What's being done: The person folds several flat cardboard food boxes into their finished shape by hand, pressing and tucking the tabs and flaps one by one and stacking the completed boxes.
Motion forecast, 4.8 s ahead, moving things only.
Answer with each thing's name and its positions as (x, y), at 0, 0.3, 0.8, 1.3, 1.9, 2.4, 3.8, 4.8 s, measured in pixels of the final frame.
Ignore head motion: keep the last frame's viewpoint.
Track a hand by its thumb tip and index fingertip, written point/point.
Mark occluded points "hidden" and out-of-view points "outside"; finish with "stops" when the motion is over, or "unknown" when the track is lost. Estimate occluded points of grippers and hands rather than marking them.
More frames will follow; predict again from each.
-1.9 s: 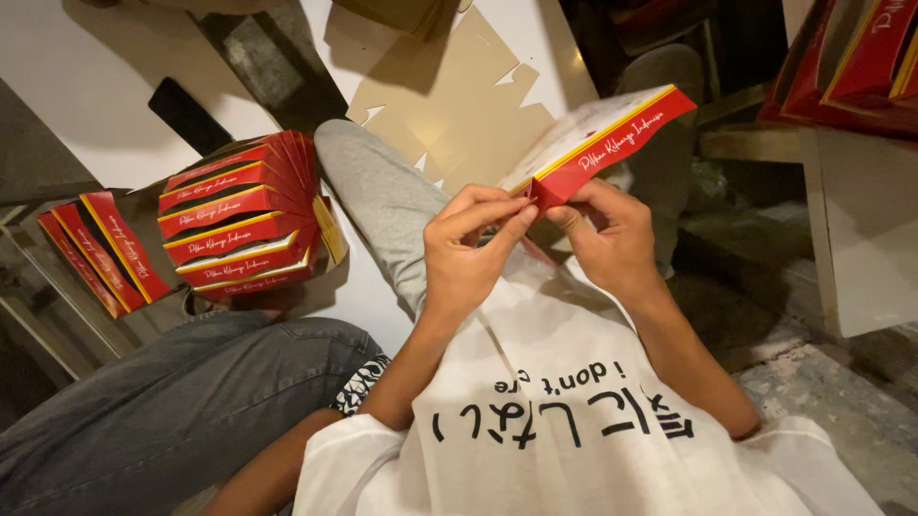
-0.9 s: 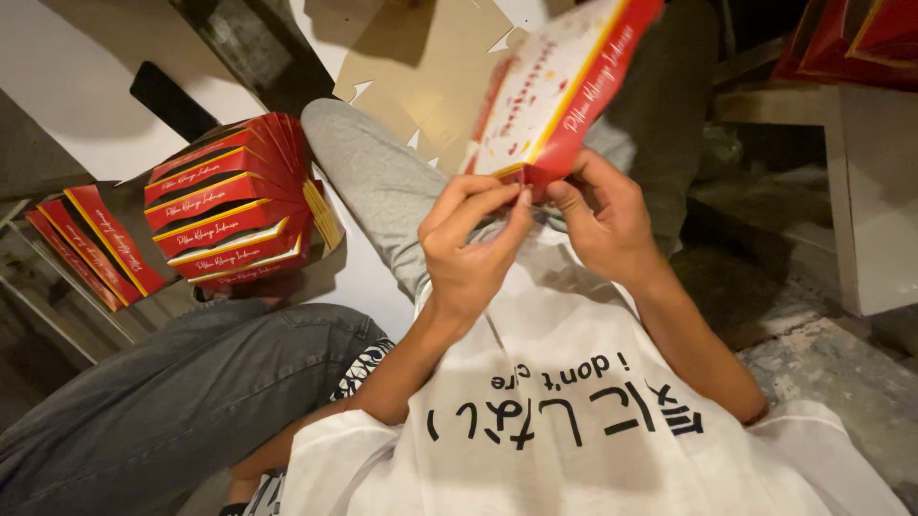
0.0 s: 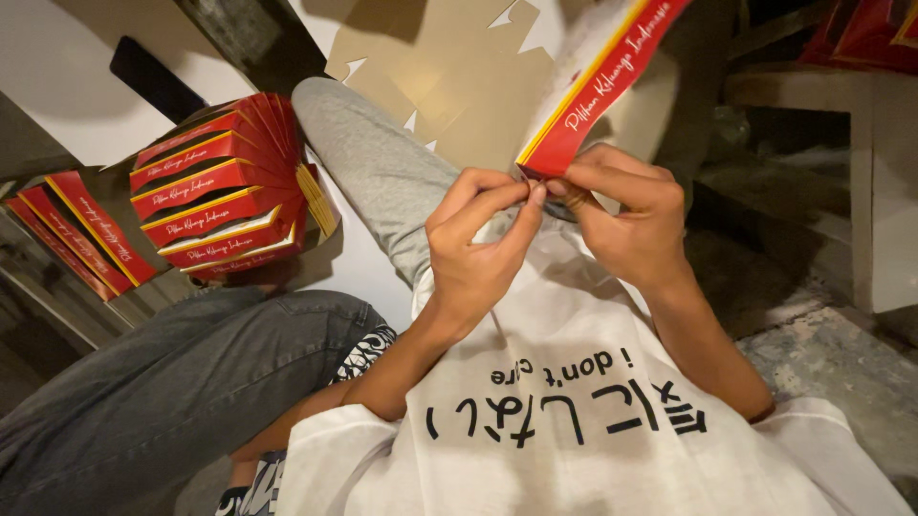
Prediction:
red and white cardboard food box: (595, 93) (620, 115) (627, 129) (657, 146) (575, 106) (598, 121) (612, 97) (637, 92)
left hand: (539, 195)/(530, 185) (542, 195)/(534, 175) (532, 173)/(527, 158) (523, 163)/(513, 143) (544, 188)/(530, 162) (528, 175)/(519, 157) (542, 179)/(536, 159) (541, 191)/(529, 172)
right hand: (555, 185)/(554, 166) (555, 184)/(551, 161) (551, 184)/(553, 152) (539, 184)/(554, 153) (576, 173)/(574, 157) (583, 171)/(578, 155) (597, 189)/(564, 174) (563, 180)/(572, 167)

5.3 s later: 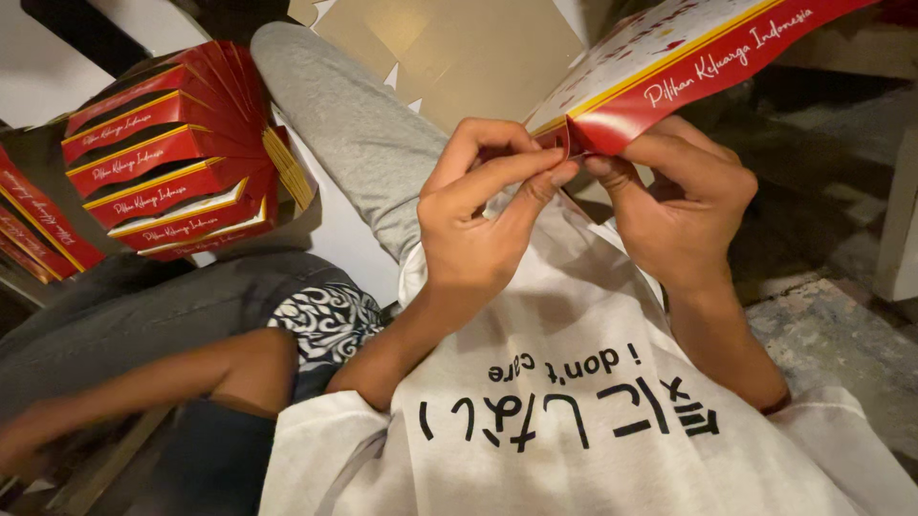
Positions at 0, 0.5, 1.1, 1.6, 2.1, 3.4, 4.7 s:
red and white cardboard food box: (674, 75) (705, 100) (671, 128) (547, 154) (479, 120) (476, 127) (564, 170)
left hand: (567, 177)/(560, 156) (567, 166)/(558, 144) (512, 146)/(470, 109) (428, 115)/(404, 92) (368, 91)/(344, 69) (571, 184)/(564, 169) (484, 182)/(454, 160)
right hand: (587, 158)/(604, 138) (586, 158)/(596, 140) (530, 148)/(536, 130) (518, 255)/(517, 201) (599, 178)/(617, 144) (590, 178)/(604, 157) (675, 117)/(686, 92)

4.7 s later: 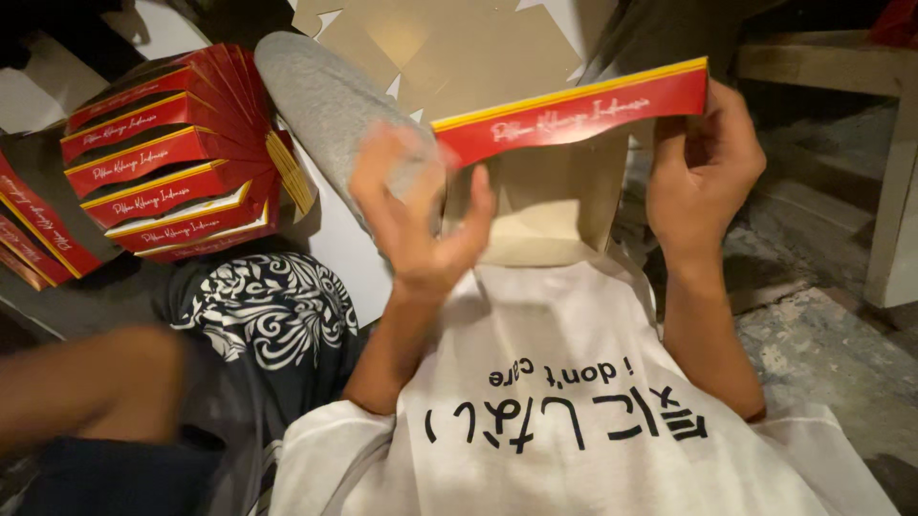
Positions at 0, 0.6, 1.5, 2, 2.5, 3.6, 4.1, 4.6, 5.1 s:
red and white cardboard food box: (559, 165) (530, 170) (462, 176) (482, 197) (474, 197) (396, 103) outside outside outside
left hand: (481, 172)/(452, 148) (449, 151)/(436, 132) (424, 195)/(438, 157) (437, 210)/(456, 179) (428, 217)/(449, 181) (342, 153)/(353, 106) outside outside outside
right hand: (669, 112)/(680, 87) (614, 132)/(612, 118) (553, 236)/(547, 181) (495, 304)/(470, 268) (499, 255)/(468, 215) (521, 137)/(569, 18) (405, 0)/outside outside outside

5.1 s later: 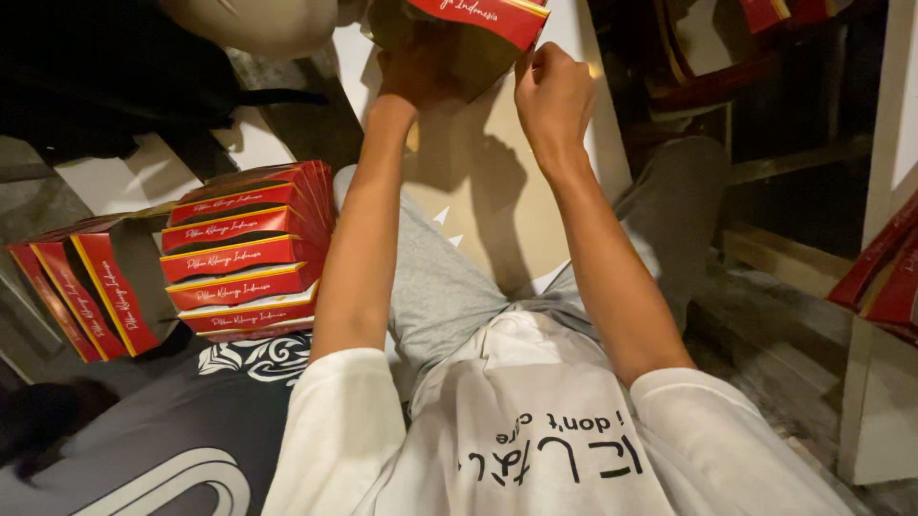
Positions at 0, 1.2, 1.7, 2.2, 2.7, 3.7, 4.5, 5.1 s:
red and white cardboard food box: (459, 36) (479, 70) (487, 83) (487, 83) (487, 83) hidden hidden hidden
flat die-cut cardboard box blank: (480, 186) (480, 186) (480, 186) (480, 186) (492, 195) (528, 224) (503, 196) (513, 194)
left hand: (453, 75)/(445, 29) (404, 64)/(396, 44) (420, 139)/(399, 106) (501, 189)/(474, 152) (490, 170)/(471, 133) (466, 254)/(442, 234) (505, 262)/(498, 234) (517, 244)/(519, 239)
right hand: (520, 54)/(534, 58) (565, 40)/(561, 38) (558, 144)/(589, 105) (573, 229)/(606, 191) (583, 238)/(596, 219) (627, 253)/(629, 245) (582, 215)/(596, 204) (557, 239)/(551, 226)

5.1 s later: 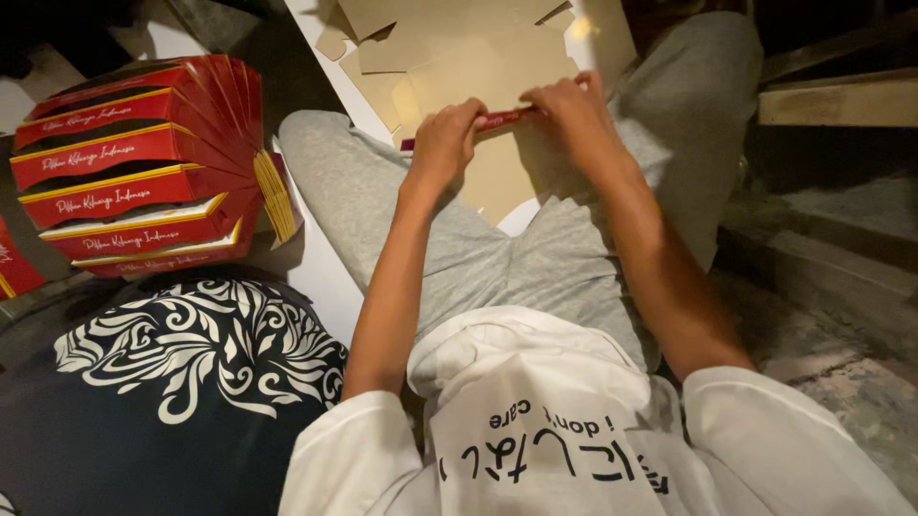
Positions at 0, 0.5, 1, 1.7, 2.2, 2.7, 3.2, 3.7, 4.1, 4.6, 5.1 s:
flat die-cut cardboard box blank: (473, 64) (461, 58) (457, 67) (465, 82) (462, 77) (457, 75) (480, 87) (467, 69) (462, 42) (438, 58) (442, 49)
left hand: (480, 122)/(482, 116) (479, 108)/(476, 103) (478, 109)/(473, 104) (454, 178)/(424, 137) (461, 183)/(437, 139) (479, 148)/(474, 140) (506, 116)/(505, 74) (493, 125)/(512, 88) (444, 136)/(439, 102) (485, 136)/(481, 88) (495, 153)/(496, 100)
right hand: (530, 116)/(521, 98) (521, 110)/(532, 47) (490, 165)/(516, 101) (491, 169)/(517, 108) (493, 167)/(501, 112) (542, 128)/(589, 86) (590, 119)/(591, 91) (514, 111)/(550, 56) (458, 84)/(511, 32) (496, 96)/(509, 42) (531, 68)/(538, 11)

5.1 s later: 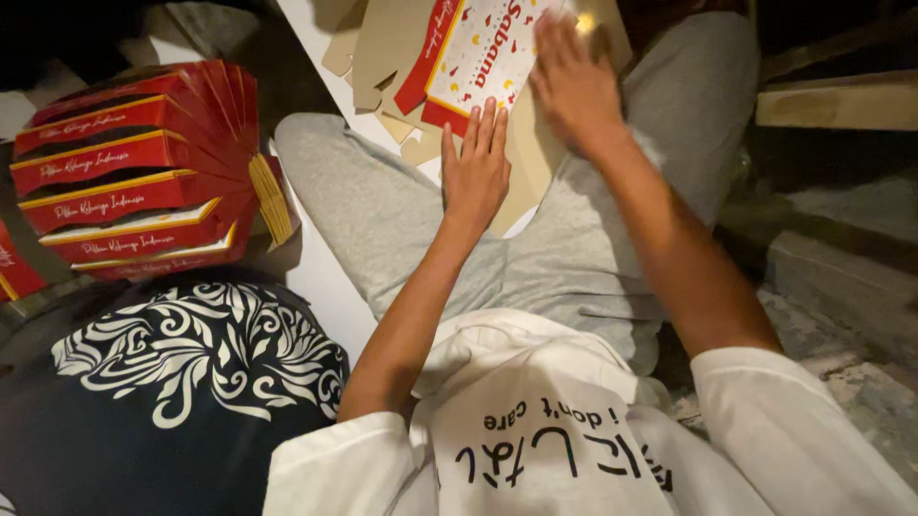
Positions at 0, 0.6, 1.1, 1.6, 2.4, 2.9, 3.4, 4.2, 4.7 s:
flat die-cut cardboard box blank: (448, 57) (464, 65) (459, 69) (459, 68) (473, 101) (480, 95) (491, 103) (496, 111) (525, 118)
left hand: (499, 160)/(500, 109) (520, 144)/(512, 97) (506, 148)/(492, 115) (477, 158)/(486, 135) (382, 44)/(326, 28) (436, 9)/outside (477, 64)/(465, 23) (452, 74)/(451, 43) (526, 117)/(510, 61)
right hand: (533, 78)/(539, 25) (537, 111)/(525, 77) (545, 83)/(547, 34) (615, 55)/(633, 18) (506, 149)/(491, 103) (502, 147)/(487, 94) (502, 145)/(488, 92) (497, 142)/(507, 73) (529, 145)/(531, 104)

